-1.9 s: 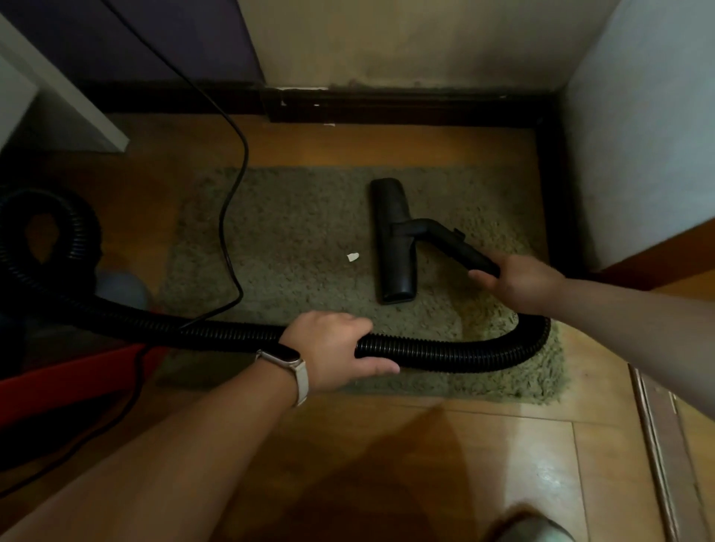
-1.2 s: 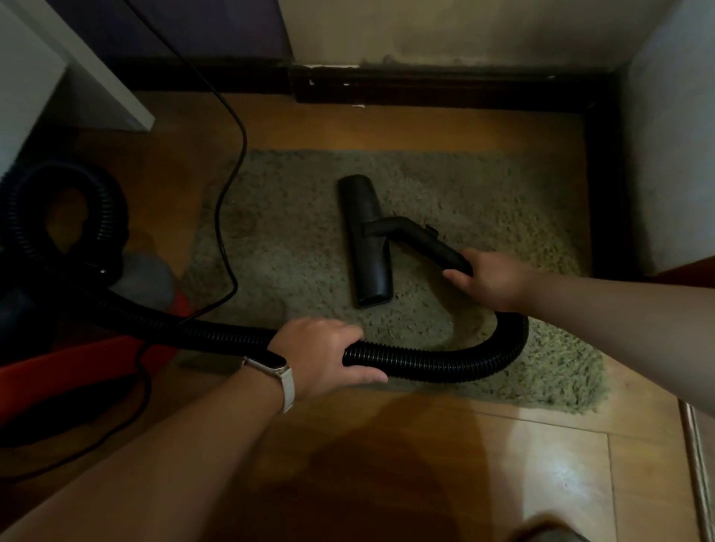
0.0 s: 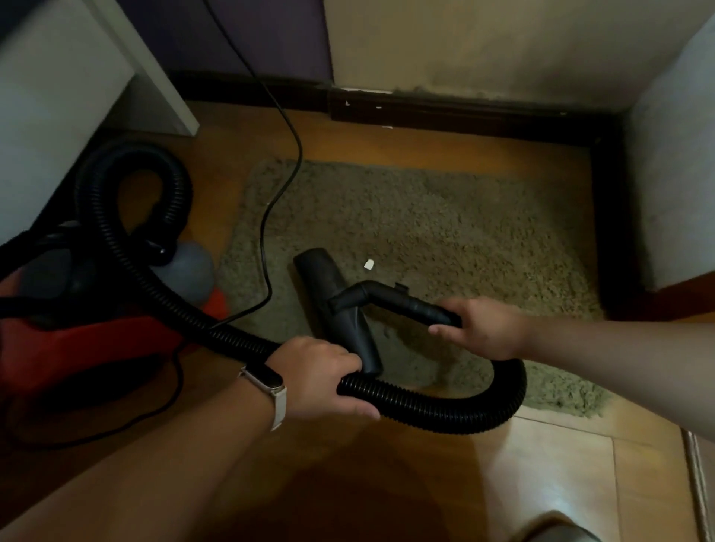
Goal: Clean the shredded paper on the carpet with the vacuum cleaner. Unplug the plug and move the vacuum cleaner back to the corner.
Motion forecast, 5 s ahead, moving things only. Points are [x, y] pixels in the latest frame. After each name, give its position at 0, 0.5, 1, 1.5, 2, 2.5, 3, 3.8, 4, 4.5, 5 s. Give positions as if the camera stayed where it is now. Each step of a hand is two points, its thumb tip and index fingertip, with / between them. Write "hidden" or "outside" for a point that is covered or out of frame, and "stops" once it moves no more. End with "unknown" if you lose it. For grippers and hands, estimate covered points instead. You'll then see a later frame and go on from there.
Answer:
black vacuum hose with floor nozzle: [337, 310] [352, 262] [419, 250] [447, 236] [470, 244] [382, 299] [291, 329] [229, 277] [232, 301] [225, 355] [221, 370]
left hand: [380, 409]/[350, 378] [356, 389]/[325, 364] [419, 369]/[386, 346] [439, 351]/[410, 331] [459, 365]/[435, 336] [382, 409]/[365, 377] [279, 419]/[266, 387] [148, 381]/[138, 351] [151, 405]/[146, 371] [202, 456]/[195, 412] [212, 467]/[187, 427]
right hand: [430, 326]/[435, 318] [423, 290]/[431, 287] [497, 289]/[500, 284] [526, 277]/[527, 268] [565, 298]/[562, 296] [478, 346]/[480, 334] [377, 364]/[383, 349] [282, 317]/[292, 308] [290, 342]/[297, 330] [305, 398]/[305, 393] [298, 426]/[302, 393]

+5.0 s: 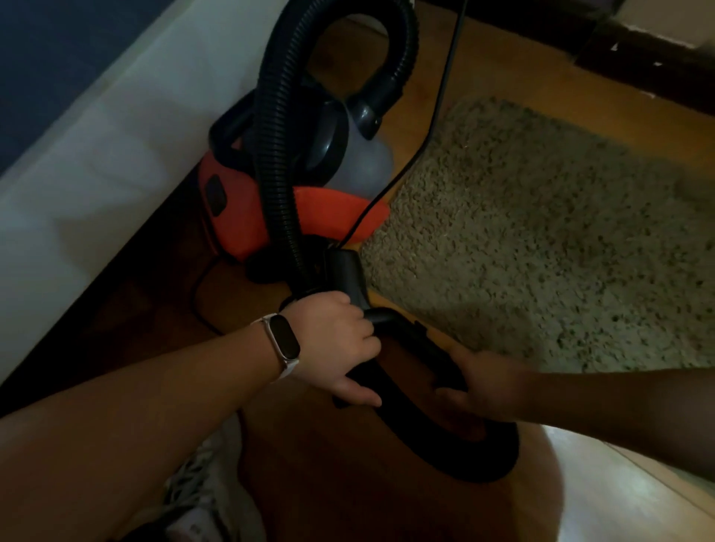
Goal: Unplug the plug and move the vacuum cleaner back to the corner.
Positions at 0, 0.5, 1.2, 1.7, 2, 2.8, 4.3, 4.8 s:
red and black canister vacuum cleaner: [299, 179] [299, 179] [267, 179] [279, 194] [285, 202] [279, 202] [306, 182] [306, 182]
black vacuum hose with floor nozzle: [354, 296] [383, 259] [384, 270] stops
left hand: [379, 399]/[356, 349] [393, 353]/[365, 312] [169, 182]/[153, 184] [188, 190]/[198, 185] [207, 206]/[221, 157] [187, 195]/[190, 142] unknown
right hand: [435, 389]/[437, 357] [453, 316]/[453, 284] [246, 151]/[248, 107] [212, 151]/[231, 132] [218, 163]/[239, 145] [218, 162]/[227, 141] unknown

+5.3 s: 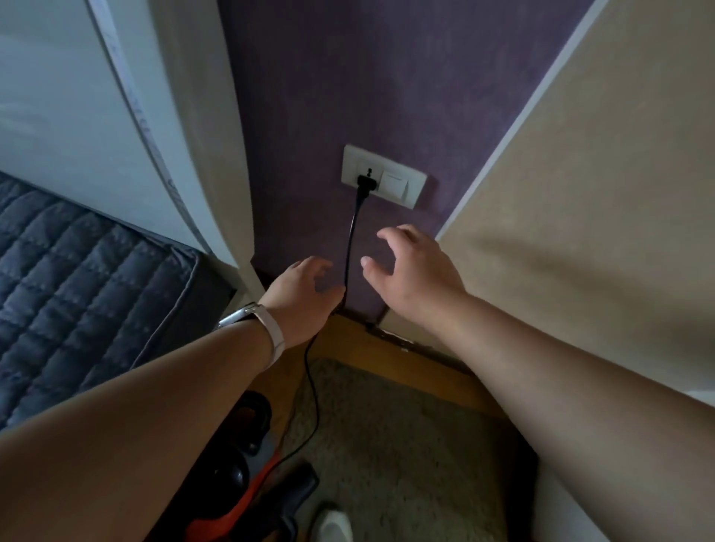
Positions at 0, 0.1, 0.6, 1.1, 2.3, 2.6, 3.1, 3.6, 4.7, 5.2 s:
red and black canister vacuum cleaner: [218, 486] [218, 486] [218, 486] [218, 486] [218, 486] [218, 486] [229, 484] [226, 485] [210, 531] outside
black vacuum hose with floor nozzle: [279, 503] [279, 503] [279, 503] [279, 503] [279, 503] [279, 503] [279, 503] [288, 496] [288, 538] outside
black power plug with cord: [365, 184] [365, 184] [364, 186] [310, 277] [182, 511] [216, 510] [239, 506] [243, 499] [228, 527] outside
left hand: [342, 281]/[333, 259] [347, 269]/[342, 255] [352, 247]/[353, 273] [301, 335]/[302, 358] [157, 532]/outside [192, 520]/[192, 495] [219, 516]/[202, 473] [221, 512]/[208, 468] outside/[187, 524] outside
right hand: [365, 255]/[378, 230] [363, 236]/[375, 218] [344, 219]/[361, 238] [293, 307]/[319, 327] outside outside outside outside outside outside

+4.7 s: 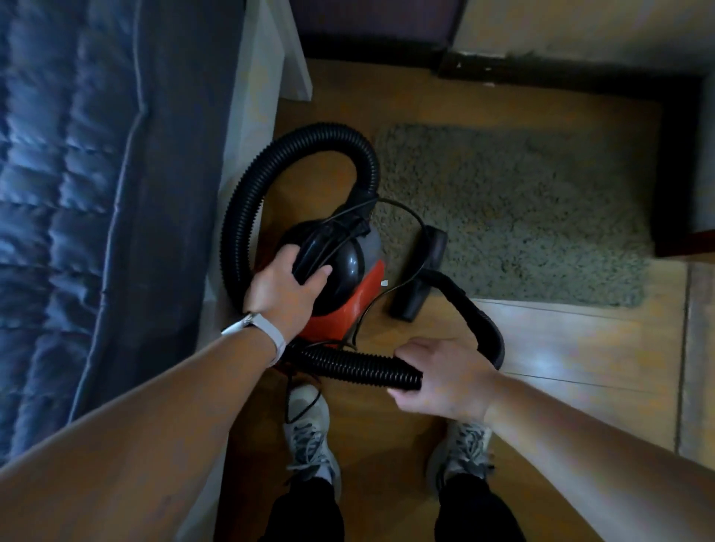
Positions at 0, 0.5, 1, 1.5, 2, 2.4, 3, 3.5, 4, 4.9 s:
red and black canister vacuum cleaner: [333, 279] [333, 269] [422, 267] hidden hidden hidden hidden hidden hidden hidden
black vacuum hose with floor nozzle: [419, 274] [511, 248] [618, 231] hidden hidden hidden hidden hidden hidden hidden
black power plug with cord: [362, 228] [401, 180] outside hidden hidden hidden hidden hidden hidden hidden
left hand: [326, 264]/[307, 254] [333, 237]/[302, 217] [494, 138]/[376, 110] unknown
right hand: [388, 390]/[400, 378] [466, 426]/[479, 402] unknown

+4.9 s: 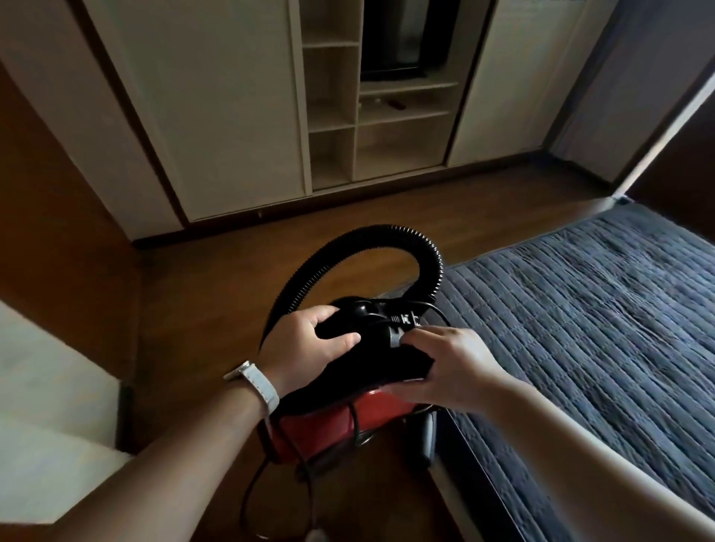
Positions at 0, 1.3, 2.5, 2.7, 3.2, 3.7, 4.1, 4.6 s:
red and black canister vacuum cleaner: [352, 374] [277, 157] [341, 96] [368, 86] [403, 73] [421, 59] [445, 57] [499, 55]
black vacuum hose with floor nozzle: [421, 434] [321, 164] [363, 108] [386, 97] [421, 84] [423, 60] [452, 64] [506, 63]
black power plug with cord: [406, 320] [301, 126] [366, 83] [393, 75] [428, 62] [444, 49] [467, 50] [523, 48]
left hand: [356, 335]/[349, 316] [276, 139]/[271, 138] [350, 84]/[350, 83] [376, 75]/[376, 75] [413, 64]/[414, 62] [431, 49]/[434, 51] [455, 50]/[458, 49] [509, 47]/[511, 48]
right hand: [386, 385]/[403, 350] [302, 147]/[313, 148] [356, 92]/[368, 99] [383, 83]/[393, 91] [417, 72]/[427, 76] [429, 54]/[439, 52] [454, 56]/[462, 56] [509, 55]/[517, 57]

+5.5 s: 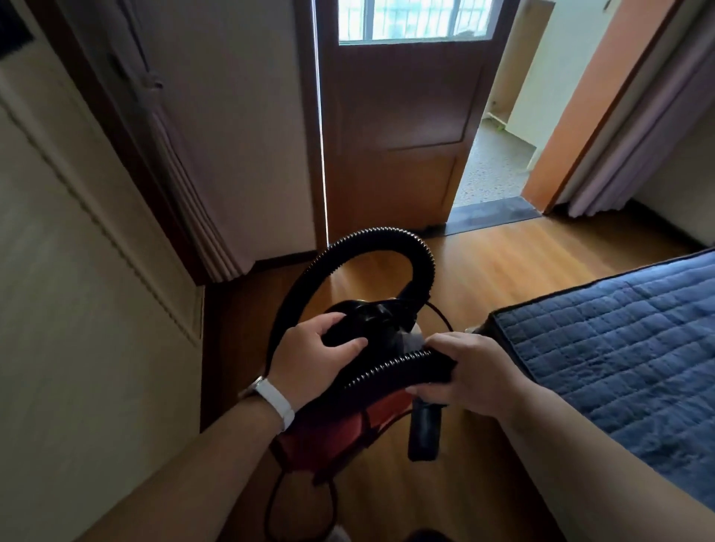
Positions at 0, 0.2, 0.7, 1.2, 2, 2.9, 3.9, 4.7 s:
red and black canister vacuum cleaner: [352, 374] [348, 321] [374, 224] [408, 168] [460, 120] [564, 104] [678, 103] outside
black vacuum hose with floor nozzle: [425, 425] [404, 356] [426, 253] [444, 179] [475, 125] [589, 110] [698, 112] outside
black power plug with cord: [402, 318] [394, 273] [405, 196] [438, 142] [493, 109] [599, 95] outside outside
left hand: [364, 341]/[351, 318] [358, 289]/[352, 272] [383, 203]/[380, 198] [416, 145]/[411, 145] [476, 104]/[473, 110] [582, 89]/[576, 96] [697, 97]/[697, 96] outside
right hand: [408, 390]/[422, 365] [396, 326]/[408, 311] [408, 226]/[417, 225] [436, 162]/[445, 162] [482, 114]/[492, 120] [590, 102]/[601, 107] [703, 103]/[711, 111] outside

